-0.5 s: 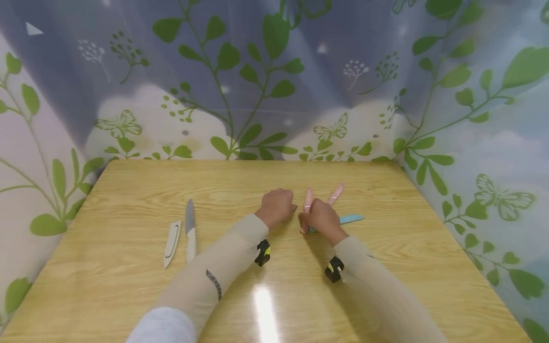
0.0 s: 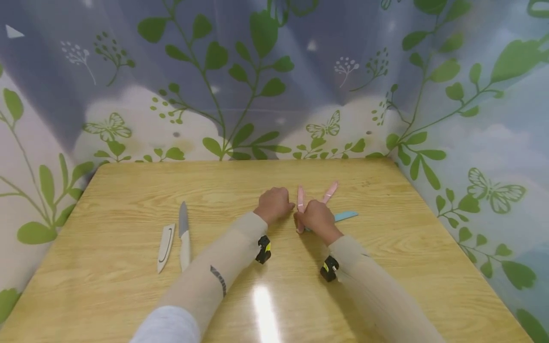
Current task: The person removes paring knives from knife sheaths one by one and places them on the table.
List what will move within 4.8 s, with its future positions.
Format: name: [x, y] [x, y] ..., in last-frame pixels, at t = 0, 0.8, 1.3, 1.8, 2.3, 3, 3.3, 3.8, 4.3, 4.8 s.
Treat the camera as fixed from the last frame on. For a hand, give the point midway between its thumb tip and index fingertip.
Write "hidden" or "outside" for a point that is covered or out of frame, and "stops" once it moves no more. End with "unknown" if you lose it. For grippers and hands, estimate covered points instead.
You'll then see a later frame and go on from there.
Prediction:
pink paring knife with white blade: [300, 212] [297, 206] [294, 204] [288, 201] [281, 205] [277, 207] [277, 212] [266, 218] [259, 223] [254, 229]
pink knife sheath: [300, 195] [290, 193] [288, 190] [282, 185] [272, 187] [271, 184] [271, 187] [260, 192] [254, 196] [250, 202]
left hand: [289, 205] [288, 203] [288, 191] [283, 185] [279, 186] [278, 184] [279, 188] [269, 192] [263, 197] [260, 202]
right hand: [299, 218] [300, 214] [293, 211] [290, 206] [284, 209] [276, 211] [268, 213] [257, 225] [250, 229] [247, 235]

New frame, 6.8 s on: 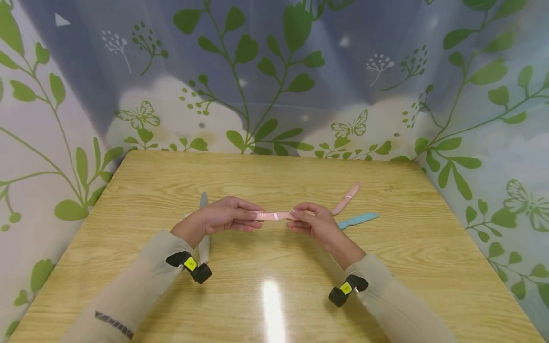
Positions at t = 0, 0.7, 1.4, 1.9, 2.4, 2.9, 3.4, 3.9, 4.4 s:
pink knife sheath: [260, 216] [257, 215] [255, 217] [255, 217] [253, 218] [252, 219] [251, 225] [247, 231] [243, 231]
left hand: [261, 211] [257, 209] [255, 211] [255, 211] [253, 211] [252, 212] [253, 220] [252, 225] [248, 225]

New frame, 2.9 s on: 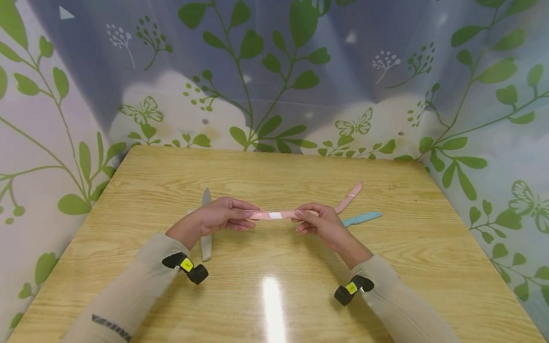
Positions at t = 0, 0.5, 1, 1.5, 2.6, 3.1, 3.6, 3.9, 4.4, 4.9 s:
pink paring knife with white blade: [286, 215] [286, 218] [284, 221] [285, 222] [291, 220] [292, 215] [295, 206] [296, 203] [296, 205] [290, 210]
pink knife sheath: [255, 216] [254, 222] [250, 228] [246, 228] [240, 230] [238, 230] [237, 228] [236, 226] [232, 222] [231, 221]
left hand: [255, 210] [256, 218] [255, 222] [251, 223] [244, 224] [242, 224] [239, 223] [238, 223] [236, 215] [234, 217]

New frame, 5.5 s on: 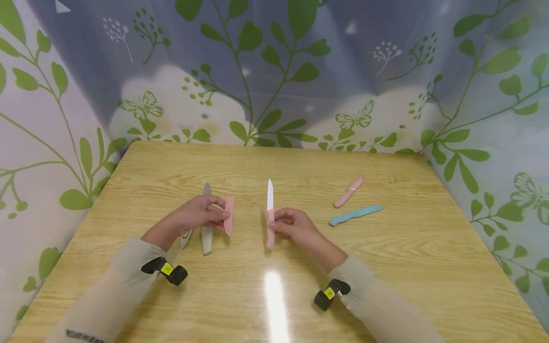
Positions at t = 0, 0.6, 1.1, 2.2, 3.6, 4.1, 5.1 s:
pink paring knife with white blade: [270, 213] [250, 214] [243, 215] [237, 219] [237, 220] [237, 222] [237, 224]
left hand: [231, 210] [227, 213] [225, 217] [226, 220] stops
right hand: [270, 220] [250, 222] [245, 223] [240, 226] stops

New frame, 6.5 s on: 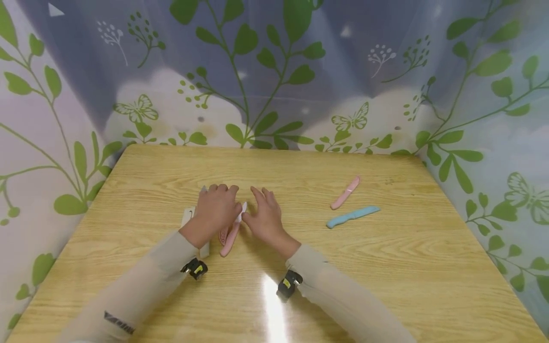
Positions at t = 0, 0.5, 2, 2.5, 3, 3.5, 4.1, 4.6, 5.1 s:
blue sheathed paring knife: [353, 215] [353, 215] [353, 215] [353, 215] [353, 215] [353, 215] [351, 219] [344, 220] [343, 221]
left hand: [241, 195] [249, 196] [285, 197] [298, 198] [309, 205] [325, 212] [329, 222] stops
right hand: [249, 199] [258, 197] [304, 195] [321, 198] [335, 202] [348, 206] [350, 213] stops

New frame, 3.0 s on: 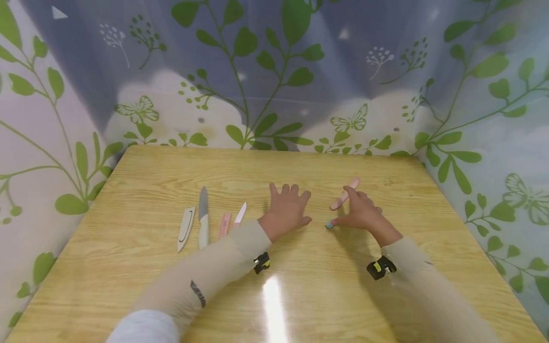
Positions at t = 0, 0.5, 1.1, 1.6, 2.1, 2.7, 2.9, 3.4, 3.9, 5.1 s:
blue sheathed paring knife: [330, 225] [330, 225] [347, 217] [341, 217] [340, 219] [339, 221] [338, 222] [330, 225] [319, 218] [296, 214]
left hand: [308, 206] [324, 212] [328, 222] [327, 227] [325, 224] [325, 225] [324, 225] [317, 222] [308, 215] [303, 215]
right hand: [334, 202] [347, 206] [349, 213] [352, 217] [351, 217] [351, 219] [351, 220] [349, 222] [340, 219] [310, 207]

